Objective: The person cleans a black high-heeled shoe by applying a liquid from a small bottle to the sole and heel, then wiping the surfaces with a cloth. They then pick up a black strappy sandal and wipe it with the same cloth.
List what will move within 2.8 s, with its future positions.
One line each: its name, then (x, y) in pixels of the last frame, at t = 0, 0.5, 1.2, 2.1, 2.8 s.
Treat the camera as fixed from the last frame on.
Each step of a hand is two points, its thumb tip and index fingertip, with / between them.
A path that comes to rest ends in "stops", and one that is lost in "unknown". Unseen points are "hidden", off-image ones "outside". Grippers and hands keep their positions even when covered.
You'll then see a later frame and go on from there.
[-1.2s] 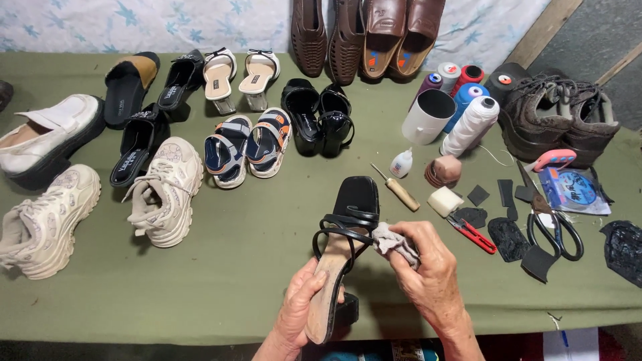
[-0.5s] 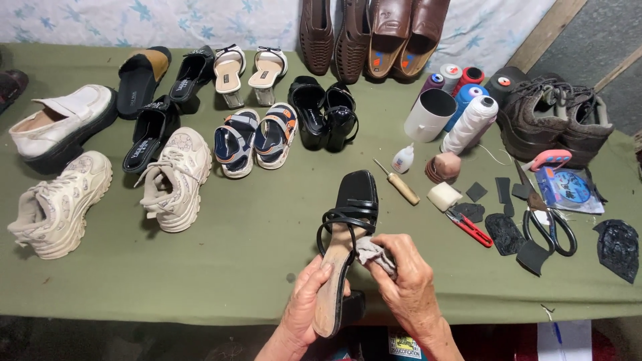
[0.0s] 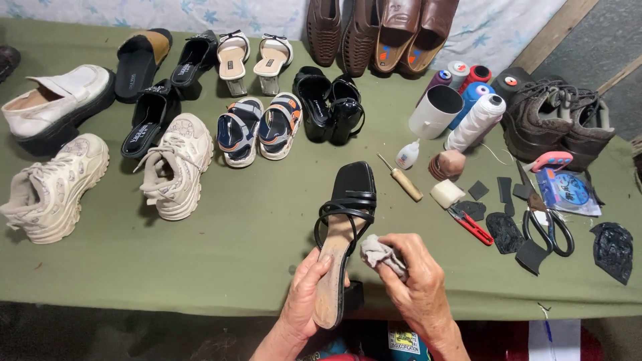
black strappy heeled sandal: (341, 244) (337, 238) (345, 226) (350, 204) (358, 207)
crumpled grey cloth: (381, 255) (362, 267) (369, 261) (379, 216) (390, 212)
left hand: (328, 257)/(331, 250) (329, 249)/(334, 231) (337, 241)/(340, 225) (344, 222)/(339, 215) (350, 235)/(338, 217)
right hand: (381, 261)/(379, 245) (365, 272)/(363, 256) (373, 270)/(367, 254) (384, 225)/(383, 206) (393, 220)/(390, 200)

